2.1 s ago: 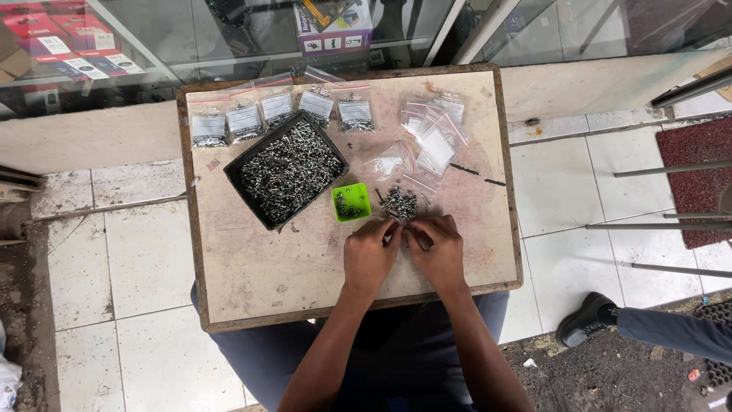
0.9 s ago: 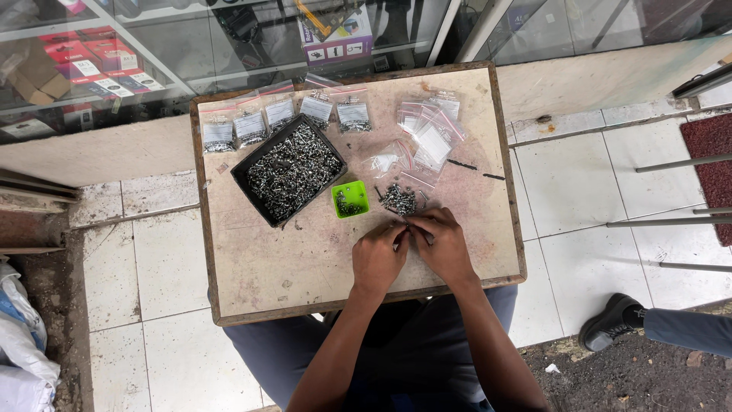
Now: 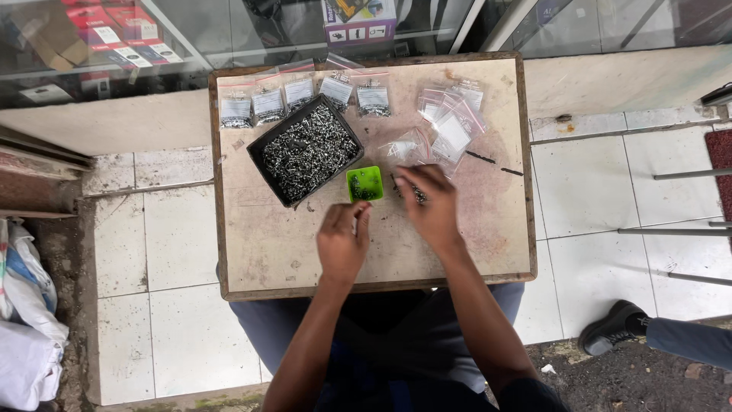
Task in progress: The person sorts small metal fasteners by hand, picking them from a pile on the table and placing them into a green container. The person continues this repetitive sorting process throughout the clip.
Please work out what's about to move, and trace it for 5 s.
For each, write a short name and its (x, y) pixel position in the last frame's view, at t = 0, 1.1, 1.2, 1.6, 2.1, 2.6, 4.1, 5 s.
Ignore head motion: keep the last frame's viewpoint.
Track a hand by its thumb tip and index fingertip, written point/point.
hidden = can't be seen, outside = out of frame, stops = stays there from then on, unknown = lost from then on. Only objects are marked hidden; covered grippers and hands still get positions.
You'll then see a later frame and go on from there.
left hand: (366, 208)/(364, 203) (417, 212)/(416, 207) (415, 212)/(413, 210) (410, 216)/(411, 218) (405, 218)/(403, 215) (420, 210)/(419, 208) (387, 213)/(389, 215) (404, 218)/(408, 221)
right hand: (400, 177)/(395, 169) (441, 199)/(437, 197) (418, 201)/(416, 199) (442, 194)/(442, 175) (434, 204)/(434, 195) (428, 205)/(424, 199) (415, 226)/(414, 208) (412, 229)/(409, 229)

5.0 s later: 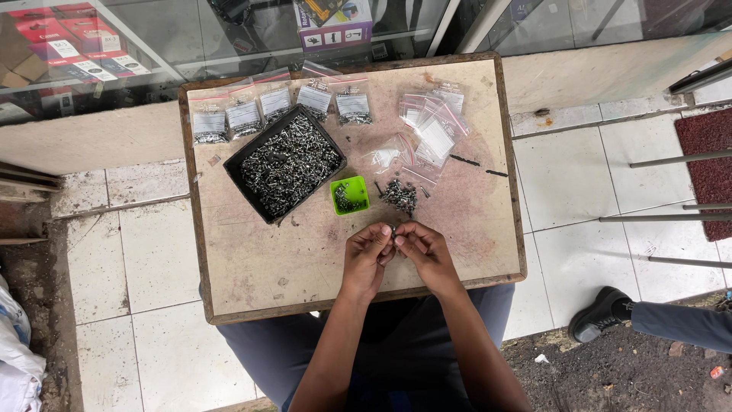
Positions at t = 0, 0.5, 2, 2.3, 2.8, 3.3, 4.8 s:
left hand: (389, 226)/(393, 229) (351, 199)/(350, 193) (382, 210)/(382, 205) (384, 210)/(384, 206) (383, 211)/(384, 209) (383, 222)/(383, 219) (385, 215)/(383, 205)
right hand: (398, 237)/(394, 237) (413, 223)/(411, 216) (414, 225)/(410, 217) (394, 203)/(390, 196) (406, 204)/(401, 203) (416, 213)/(414, 210) (405, 213)/(402, 211)

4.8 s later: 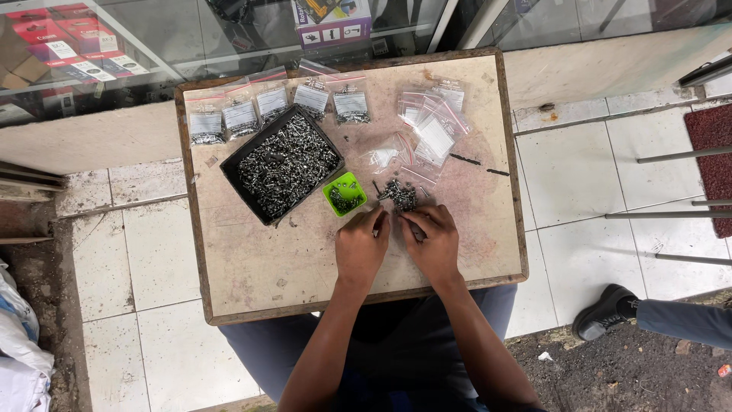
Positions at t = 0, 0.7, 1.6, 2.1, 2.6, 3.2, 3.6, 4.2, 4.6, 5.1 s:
left hand: (384, 216)/(381, 207) (383, 215)/(381, 211) (321, 228)/(317, 219) (360, 219)/(359, 212) (391, 221)/(390, 217) (354, 224)/(356, 221) (333, 204)/(330, 204) (336, 205)/(331, 197) (368, 231)/(365, 221) (379, 212)/(378, 207)
right hand: (404, 215)/(401, 213) (400, 215)/(402, 214) (362, 212)/(362, 211) (436, 217)/(433, 210) (406, 221)/(414, 215) (423, 212)/(421, 209) (416, 212)/(413, 207) (401, 210)/(400, 209) (411, 185)/(408, 175) (404, 200)/(403, 192)

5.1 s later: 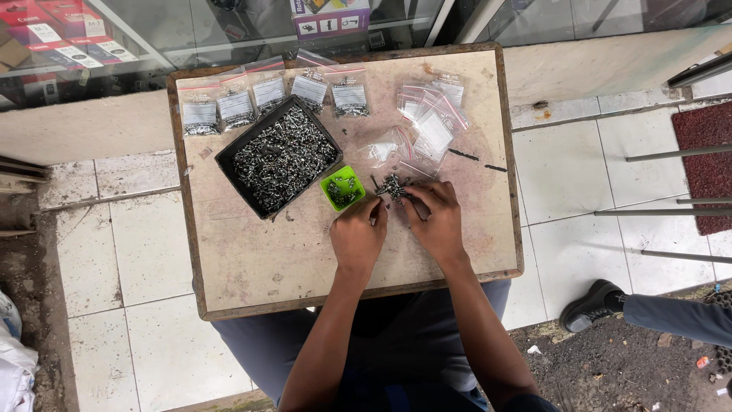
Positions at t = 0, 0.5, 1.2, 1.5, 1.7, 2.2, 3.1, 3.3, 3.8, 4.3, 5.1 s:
left hand: (380, 206)/(379, 201) (372, 217)/(373, 213) (356, 222)/(355, 217) (341, 216)/(339, 212) (333, 202)/(330, 198) (391, 210)/(388, 201) (388, 209)/(386, 203) (385, 213)/(384, 207) (376, 218)/(376, 209) (354, 223)/(352, 215) (365, 219)/(367, 213)
right hand: (406, 194)/(405, 185) (400, 198)/(398, 193) (413, 207)/(413, 203) (373, 209)/(373, 207) (401, 189)/(394, 180) (399, 179)/(392, 173) (396, 185)/(389, 178) (393, 184)/(386, 181) (406, 181)/(401, 176) (391, 172)/(380, 164) (392, 185)/(388, 183)

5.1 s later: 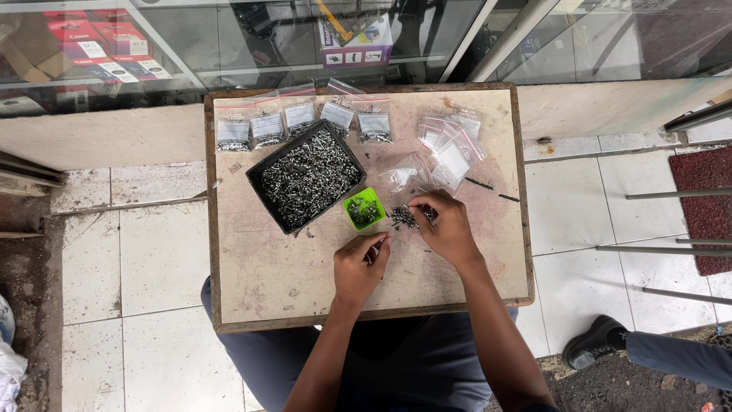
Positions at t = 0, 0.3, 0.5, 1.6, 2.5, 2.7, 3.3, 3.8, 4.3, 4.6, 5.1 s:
left hand: (385, 239)/(387, 233) (406, 227)/(401, 220) (407, 227)/(405, 223) (398, 235)/(399, 233) (398, 233)/(398, 227) (395, 234)/(397, 231) (355, 226)/(352, 221) (348, 223)/(347, 216) (351, 223)/(348, 218) (355, 218)/(350, 211) (378, 239)/(382, 234)
right hand: (413, 208)/(409, 205) (413, 226)/(410, 224) (423, 225)/(420, 222) (423, 225)/(426, 223) (429, 232)/(431, 224) (437, 235)/(437, 229) (433, 218)/(434, 212) (426, 212)/(424, 206) (398, 219)/(394, 207) (419, 206)/(415, 195) (409, 211)/(403, 209)

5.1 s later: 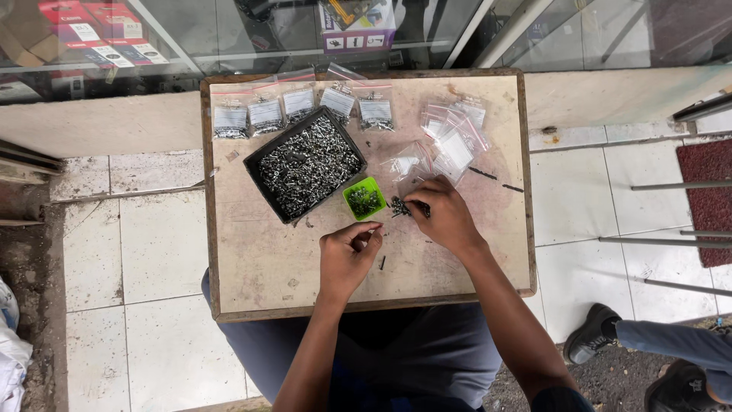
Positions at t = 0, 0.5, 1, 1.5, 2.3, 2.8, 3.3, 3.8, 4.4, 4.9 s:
left hand: (377, 231)/(382, 226) (396, 226)/(397, 213) (395, 217)/(398, 212) (399, 224)/(402, 221) (402, 230)/(400, 225) (396, 236)/(393, 232) (350, 215)/(346, 212) (354, 209)/(351, 203) (393, 224)/(392, 215) (391, 220)/(392, 214)
right hand: (410, 202)/(404, 200) (392, 191)/(387, 181) (444, 217)/(437, 210) (432, 221)/(432, 218) (424, 229)/(425, 223) (423, 226)/(423, 220) (398, 214)/(398, 208) (409, 210)/(410, 209) (414, 213)/(411, 208) (403, 217)/(402, 214)

